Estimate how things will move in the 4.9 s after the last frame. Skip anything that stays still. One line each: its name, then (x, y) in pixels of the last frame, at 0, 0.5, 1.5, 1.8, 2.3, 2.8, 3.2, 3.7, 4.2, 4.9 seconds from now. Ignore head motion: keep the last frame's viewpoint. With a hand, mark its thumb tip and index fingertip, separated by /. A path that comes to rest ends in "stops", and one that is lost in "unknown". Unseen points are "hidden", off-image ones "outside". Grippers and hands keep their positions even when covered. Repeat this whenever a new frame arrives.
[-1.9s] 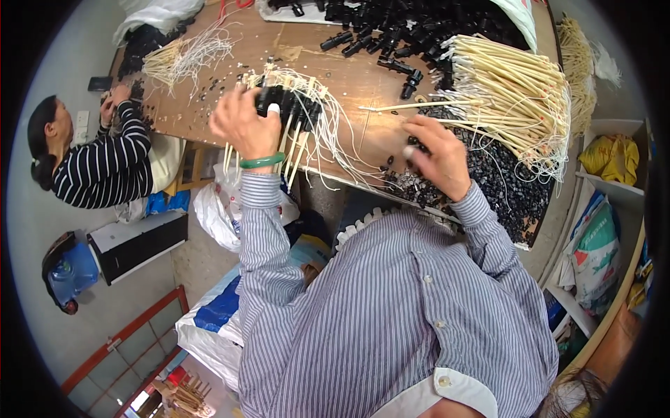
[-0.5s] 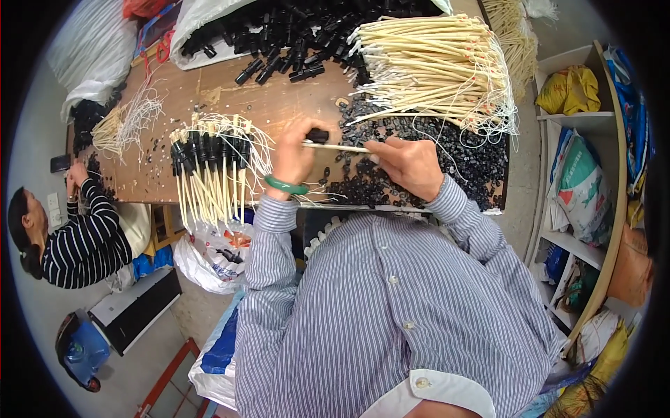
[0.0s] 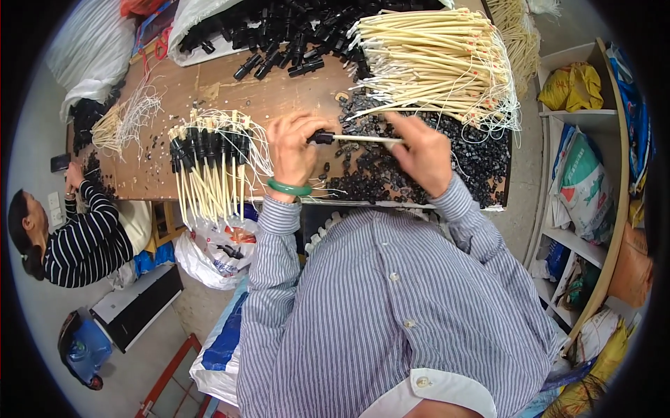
black plastic housing: (320, 138) (340, 139) (321, 138) (326, 144) (342, 148) (358, 152) (372, 156) (363, 158) (351, 149) (334, 153)
cream tube with white string: (354, 138) (341, 138) (324, 132) (328, 142) (317, 160) (336, 164) (351, 167) (343, 167) (352, 165) (326, 158)
left hand: (320, 132)/(328, 121) (334, 145)/(333, 134) (332, 150)/(337, 135) (314, 156)/(324, 136) (334, 159)/(345, 143) (354, 143)/(365, 135) (305, 138)/(307, 121) (333, 141)/(338, 130) (348, 151)/(353, 136) (337, 161)/(341, 142)
right hand: (393, 139)/(388, 120) (385, 138)/(382, 117) (360, 157)/(354, 150) (366, 147)/(361, 140) (357, 154)/(354, 149) (375, 151)/(369, 144) (386, 145)/(381, 145) (371, 143)/(369, 144) (363, 148)/(359, 141) (365, 160)/(353, 151)

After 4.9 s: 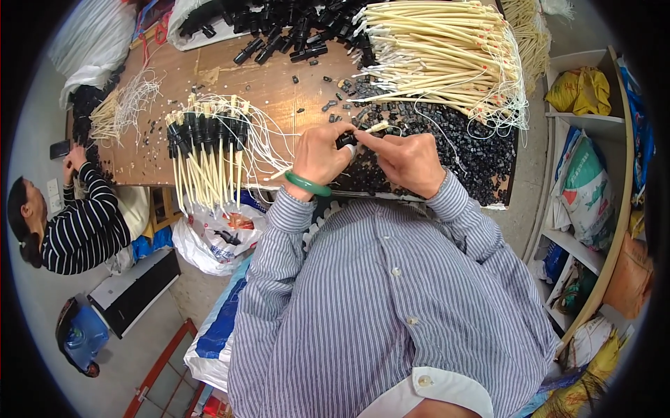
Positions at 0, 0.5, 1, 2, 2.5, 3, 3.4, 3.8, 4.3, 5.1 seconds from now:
black plastic housing: (345, 140) (230, 157) (187, 115) hidden hidden hidden hidden hidden hidden hidden
cream tube with white string: (337, 145) (228, 159) (185, 139) hidden hidden hidden hidden hidden hidden hidden
black plastic housing: hidden hidden hidden (340, 100) (342, 111) (345, 114) (344, 125) (355, 136) (358, 132) (373, 135)
cream tube with white string: hidden hidden hidden (365, 94) (384, 118) (349, 108) (344, 125) (338, 137) (354, 135) (354, 143)
left hand: (348, 149)/(353, 129) (230, 163)/(228, 147) (194, 115)/(182, 91) (340, 109)/(353, 87) (351, 100)/(349, 95) (356, 122)/(354, 109) (329, 136)/(348, 114) (340, 144)/(360, 124) (352, 136)/(353, 117) (349, 115)/(352, 99)
right hand: (378, 150)/(366, 140) (296, 148)/(284, 124) (333, 146)/(324, 132) (412, 110)/(410, 105) (424, 120)/(423, 115) (380, 145)/(376, 134) (377, 131)/(375, 128) (374, 136)/(366, 128) (375, 129)/(370, 121) (390, 125)/(388, 125)

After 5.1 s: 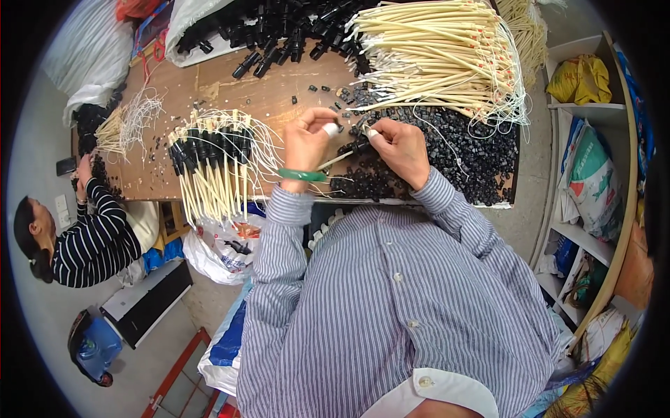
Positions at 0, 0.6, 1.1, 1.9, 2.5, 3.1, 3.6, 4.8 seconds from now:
black plastic housing: (359, 148) (362, 151) (352, 156) (337, 163) hidden hidden hidden hidden
black plastic housing: hidden hidden hidden hidden hidden (317, 94) (314, 128) (340, 124)
cream tube with white string: hidden hidden hidden hidden hidden hidden (354, 135) (342, 116)
left hand: (334, 130)/(336, 114) (349, 140)/(351, 126) (346, 139)/(352, 120) (328, 168)/(333, 150) (266, 116)/(262, 90) (311, 101)/(320, 82) (318, 132)/(338, 121) (353, 138)/(352, 120)
right hand: (375, 137)/(373, 137) (365, 141)/(360, 141) (368, 144)/(364, 139) (353, 162)/(337, 143) (342, 164)/(332, 157) (448, 64)/(449, 61) (393, 138)/(382, 126) (372, 157)/(369, 155)

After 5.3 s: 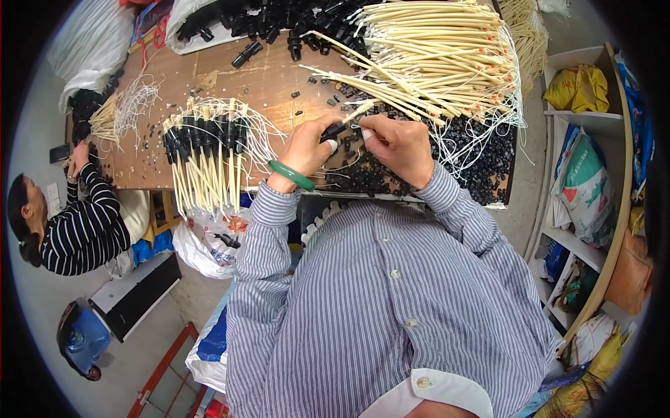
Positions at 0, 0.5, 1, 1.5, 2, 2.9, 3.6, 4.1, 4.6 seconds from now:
black plastic housing: (333, 132) (340, 136) (360, 140) hidden hidden (348, 128) (369, 139) (323, 164) (142, 167)
cream tube with white string: (335, 129) (337, 137) hidden hidden hidden (329, 136) (343, 148) (277, 180) (147, 185)
left hand: (326, 145)/(342, 122) (327, 151)/(349, 127) (360, 163)/(376, 121) (416, 210)/(424, 191) (338, 143)/(349, 131) (363, 123)/(363, 104) (367, 143)/(375, 124) (304, 167)/(312, 151) (144, 173)/(135, 164)
right hand: (373, 134)/(366, 126) (371, 136)/(365, 128) (382, 149)/(368, 119) (449, 208)/(451, 188) (387, 145)/(381, 131) (368, 124)/(364, 126) (392, 124)/(390, 122) (332, 166)/(319, 145) (282, 171)/(268, 151)

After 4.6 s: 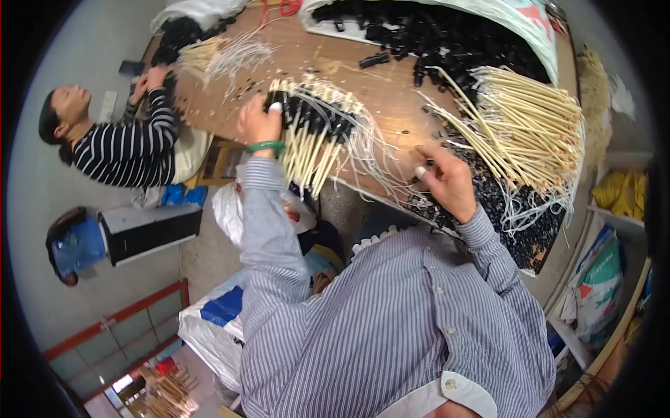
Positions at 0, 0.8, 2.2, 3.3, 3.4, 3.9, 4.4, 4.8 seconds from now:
black plastic housing: hidden (436, 77) (428, 135) (449, 166) (452, 161) (465, 165) (476, 162) (479, 167)
cream tube with white string: hidden (482, 112) (448, 131) (447, 167) (452, 165) (447, 165) (457, 160) (460, 166)
left hand: (271, 111)/(264, 99) (434, 82)/(438, 72) (438, 144)/(437, 136) (446, 171)/(460, 161) (449, 166)/(462, 158) (434, 111)/(443, 102) (439, 102)/(444, 96) (426, 108)/(434, 96)
right hand: (425, 166)/(423, 146) (513, 144)/(512, 144) (550, 172)/(544, 176) (466, 170)/(461, 160) (468, 168)/(464, 160) (477, 166)/(474, 161) (490, 164)/(486, 160) (493, 167)/(489, 164)

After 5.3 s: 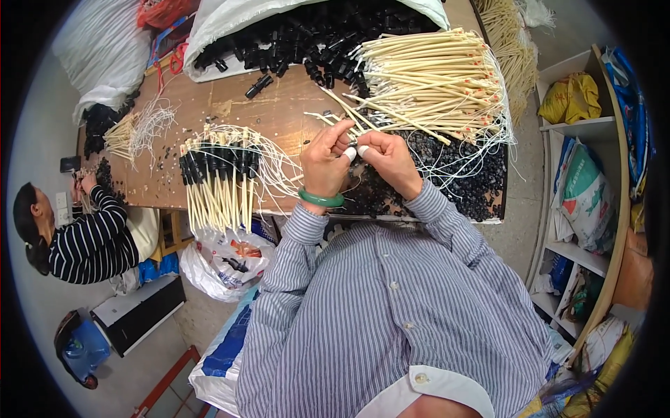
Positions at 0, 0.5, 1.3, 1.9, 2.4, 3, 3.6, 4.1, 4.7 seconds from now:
black plastic housing: (354, 158) (347, 156) (244, 181) hidden hidden hidden hidden hidden hidden
cream tube with white string: (337, 164) (335, 161) (243, 182) hidden hidden hidden hidden hidden hidden
black plastic housing: (259, 86) (259, 86) (259, 86) (259, 84) (311, 100) (359, 150) (333, 144) (338, 155) (339, 167)
cream tube with white string: hidden hidden hidden hidden (358, 86) (407, 136) (332, 136) (324, 155) (330, 165)
left hand: (349, 148)/(352, 124) (347, 157)/(353, 136) (247, 181)/(244, 174) (250, 99)/(245, 82) (308, 92)/(316, 65) (385, 158)/(395, 130) (339, 156)/(340, 143) (320, 160)/(331, 142) (333, 163)/(342, 147)
right hand: (361, 151)/(355, 151) (369, 147)/(361, 139) (301, 169)/(296, 148) (369, 149)/(373, 144) (399, 101)/(396, 95) (426, 133)/(423, 118) (357, 159)/(358, 152) (361, 154)/(355, 146) (355, 165)/(347, 152)

